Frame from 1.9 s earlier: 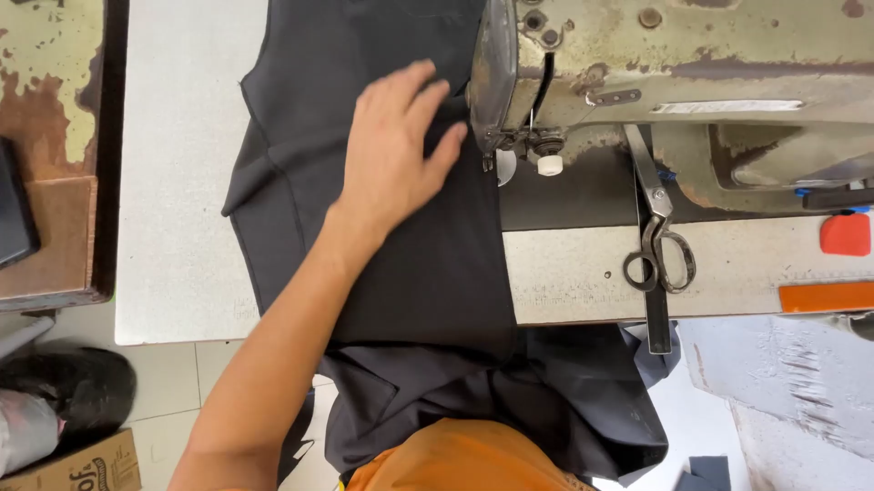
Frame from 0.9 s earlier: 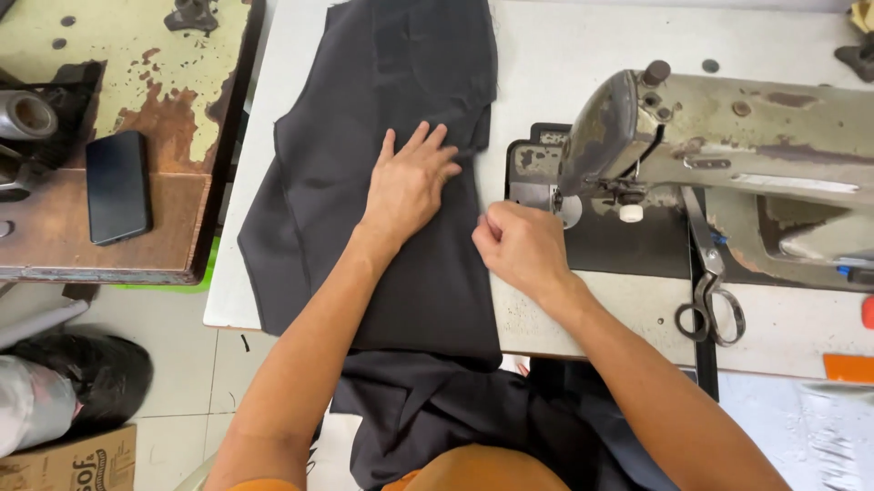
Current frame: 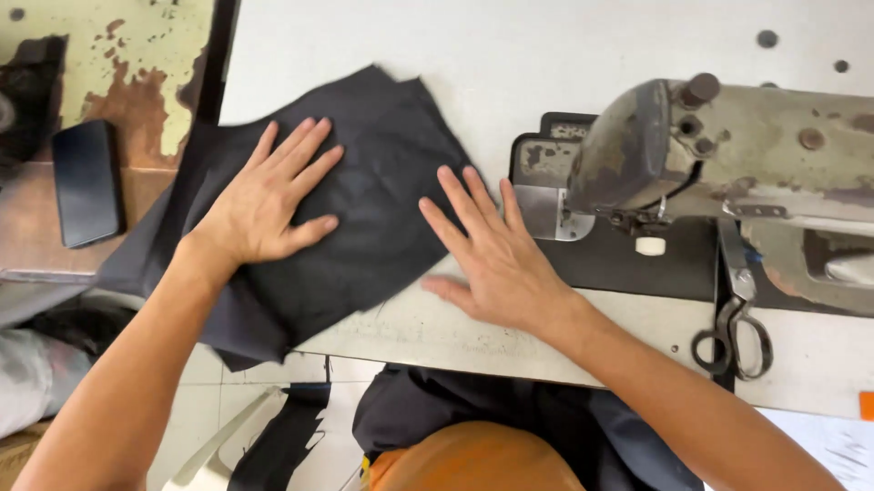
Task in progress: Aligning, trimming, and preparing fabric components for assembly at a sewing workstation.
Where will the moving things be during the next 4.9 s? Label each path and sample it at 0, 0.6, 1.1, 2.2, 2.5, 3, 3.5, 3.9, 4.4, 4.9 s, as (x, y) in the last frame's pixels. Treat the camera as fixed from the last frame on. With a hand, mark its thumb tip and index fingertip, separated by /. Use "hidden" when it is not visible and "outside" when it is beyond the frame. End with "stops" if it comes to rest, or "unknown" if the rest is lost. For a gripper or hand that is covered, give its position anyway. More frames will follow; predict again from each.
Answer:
dark gray trouser panel with pocket: (307, 218) (308, 261) (301, 266) (302, 273) (304, 275) (298, 285) (219, 252) (294, 246) (288, 244) (296, 239)
large metal tailor's scissors: (740, 286) (733, 293) (718, 293) (523, 309) (531, 301) (748, 315) (779, 300) stops
left hand: (338, 220)/(340, 146) (455, 319)/(440, 267) (455, 282)/(441, 266) (437, 314)/(423, 308) (438, 316)/(422, 308) (395, 296)/(386, 312) (308, 211)/(293, 160) (408, 257)/(425, 235) (423, 290)/(397, 291) (430, 287)/(411, 277)
right hand: (421, 285)/(417, 204) (702, 335)/(724, 301) (724, 357)/(745, 298) (543, 370)/(528, 307) (572, 360)/(537, 300) (745, 383)/(759, 334) (743, 340)/(764, 306) (466, 302)/(457, 257) (461, 298)/(455, 253) (448, 327)/(441, 285)

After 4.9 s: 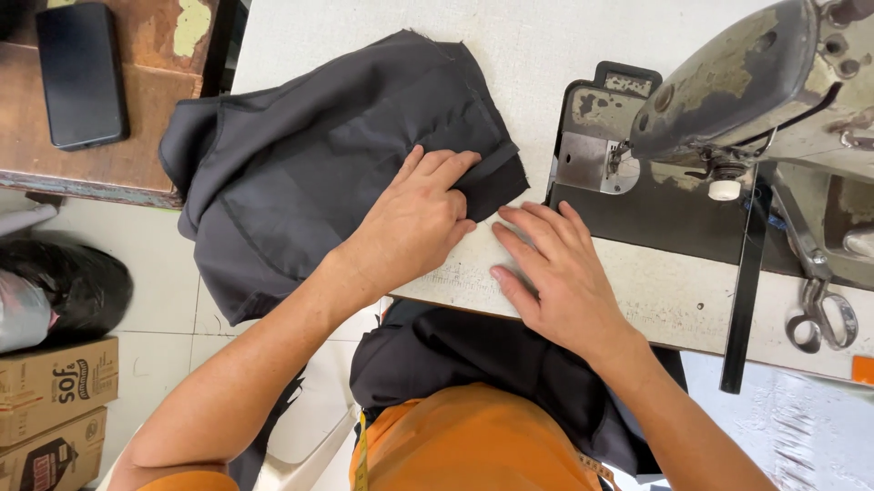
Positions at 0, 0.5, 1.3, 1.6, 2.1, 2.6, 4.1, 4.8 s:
dark gray trouser panel with pocket: (335, 166) (335, 165) (330, 173) (326, 171) (333, 171) (336, 165) (328, 179) (346, 190)
left hand: (471, 232)/(451, 220) (468, 221)/(447, 218) (465, 207)/(473, 193) (458, 206)/(477, 193) (457, 205)/(465, 191) (458, 206)/(468, 191) (448, 220)/(433, 231) (454, 229)/(441, 223)
right hand: (494, 270)/(491, 227) (481, 264)/(479, 220) (500, 190)/(501, 160) (499, 176)/(503, 160) (473, 176)/(505, 161) (483, 163)/(507, 153) (466, 189)/(479, 152) (468, 201)/(463, 173)

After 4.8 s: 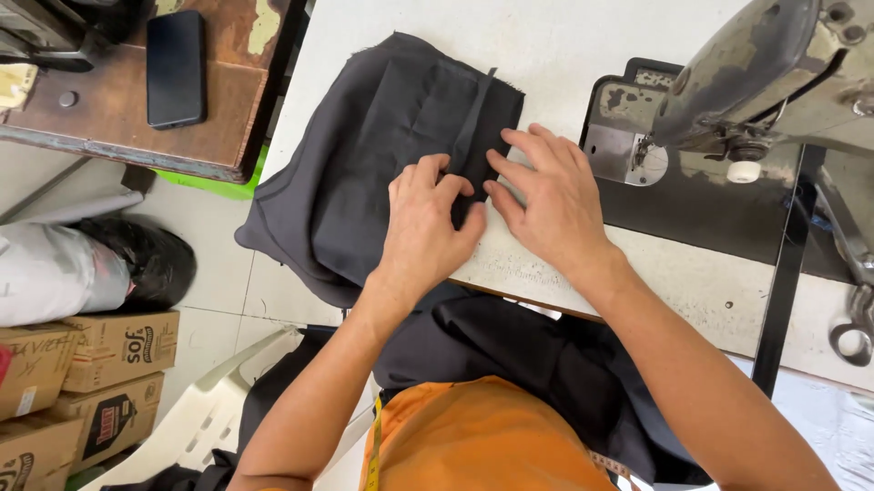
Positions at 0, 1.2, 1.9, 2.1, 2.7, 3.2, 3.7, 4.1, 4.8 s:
left hand: (476, 208)/(465, 202) (479, 190)/(463, 198) (460, 210)/(451, 222) (463, 209)/(450, 221) (450, 236)/(432, 233) (442, 234)/(445, 230) (453, 224)/(447, 230) (458, 223)/(449, 226) (455, 209)/(446, 220)
right hand: (491, 183)/(489, 156) (498, 174)/(481, 152) (477, 188)/(481, 169) (482, 175)/(489, 162) (478, 205)/(477, 199) (464, 207)/(473, 192) (481, 203)/(473, 194) (477, 207)/(473, 189) (479, 193)/(469, 186)

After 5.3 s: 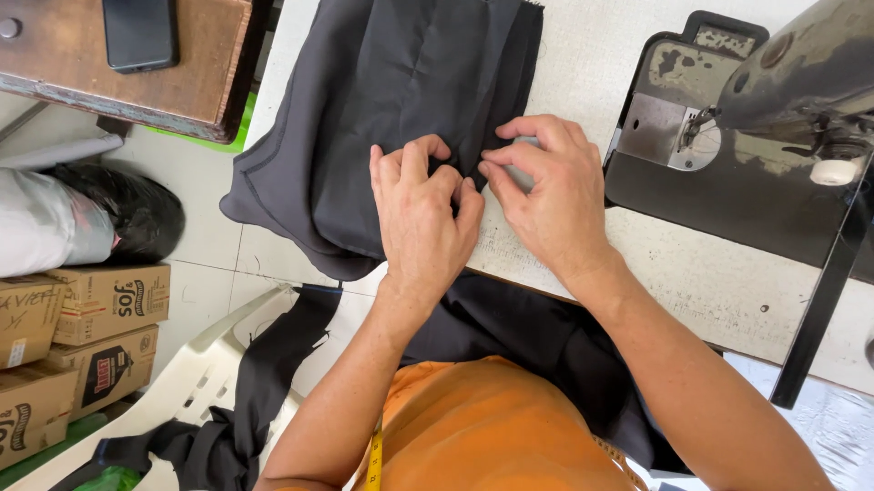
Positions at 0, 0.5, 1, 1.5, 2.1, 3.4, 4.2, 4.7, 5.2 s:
dark gray trouser panel with pocket: (385, 128) (381, 121) (373, 125) (367, 128) (371, 124) (374, 121) (376, 108) (374, 111) (369, 116)
left hand: (465, 183)/(451, 206) (466, 184)/(451, 207) (465, 193)/(449, 194) (449, 210)/(442, 230) (459, 202)/(436, 201) (430, 203)/(425, 210) (468, 160)/(470, 122) (464, 176)/(442, 163) (457, 184)/(440, 169)
right hand: (487, 164)/(483, 163) (487, 165)/(483, 156) (489, 196)/(470, 171) (467, 189)/(473, 151) (475, 159)/(479, 152) (467, 172)/(490, 156) (452, 213)/(498, 151) (483, 173)/(483, 137) (484, 182)/(468, 158)

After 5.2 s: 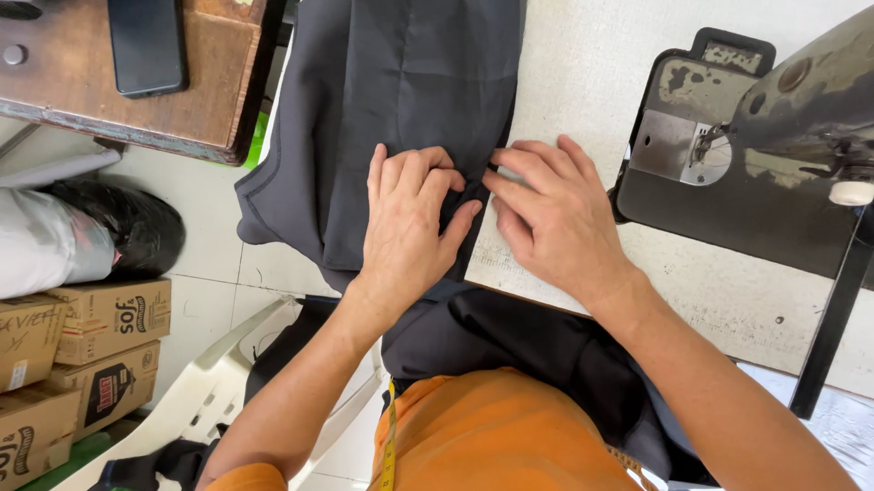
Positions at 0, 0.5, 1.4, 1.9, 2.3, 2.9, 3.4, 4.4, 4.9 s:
dark gray trouser panel with pocket: (385, 139) (387, 133) (389, 135) (390, 133) (380, 118) (382, 111) (370, 133) (434, 260) (462, 115)
left hand: (473, 204)/(456, 190) (469, 189)/(462, 187) (478, 190)/(482, 141) (462, 218)/(453, 99) (496, 139)/(500, 75) (512, 81)/(515, 6) (477, 102)/(479, 40) (88, 458)/(100, 471) outside
right hand: (501, 202)/(484, 179) (483, 197)/(483, 188) (473, 212)/(493, 189) (492, 234)/(475, 191) (487, 232)/(472, 183) (487, 227)/(473, 172) (487, 233)/(473, 185) (539, 325)/(523, 313) (625, 276)/(636, 289)

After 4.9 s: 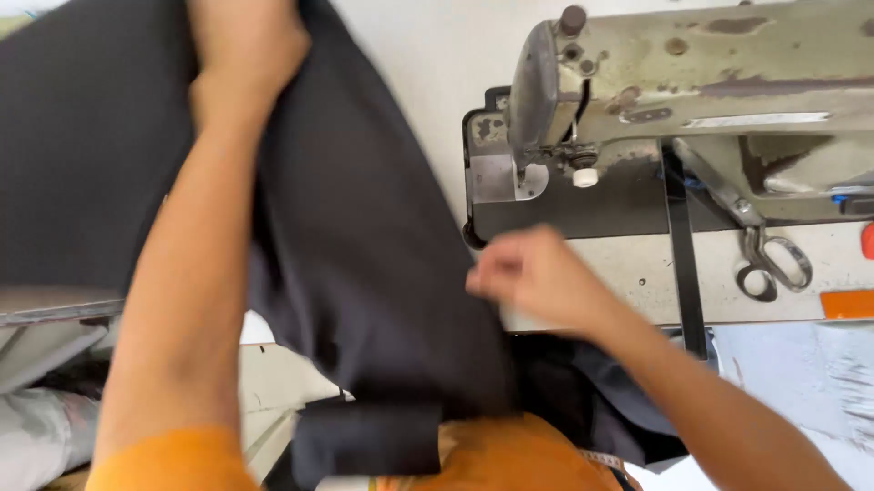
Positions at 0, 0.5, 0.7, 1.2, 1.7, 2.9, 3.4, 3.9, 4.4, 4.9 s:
dark gray trouser panel with pocket: (328, 205) (352, 185) (353, 186) (382, 208) (381, 191) (382, 193) (392, 168) (395, 176) (391, 184) (391, 186)
left hand: (267, 32)/(282, 29) (480, 232)/(483, 226) (480, 229)/(477, 229) (500, 186)/(494, 196) (499, 194)/(497, 202) (508, 165)/(499, 157) (496, 105)/(516, 112) (508, 188)/(511, 157) (513, 227)/(519, 190) (514, 231)/(519, 193)
right hand: (471, 284)/(485, 292) (471, 228)/(482, 242) (486, 247)/(503, 209) (499, 368)/(498, 318) (483, 282)/(498, 236) (484, 277)/(497, 233) (493, 240)/(507, 197) (530, 195)/(539, 172) (535, 182)/(531, 188) (533, 170)/(549, 164)

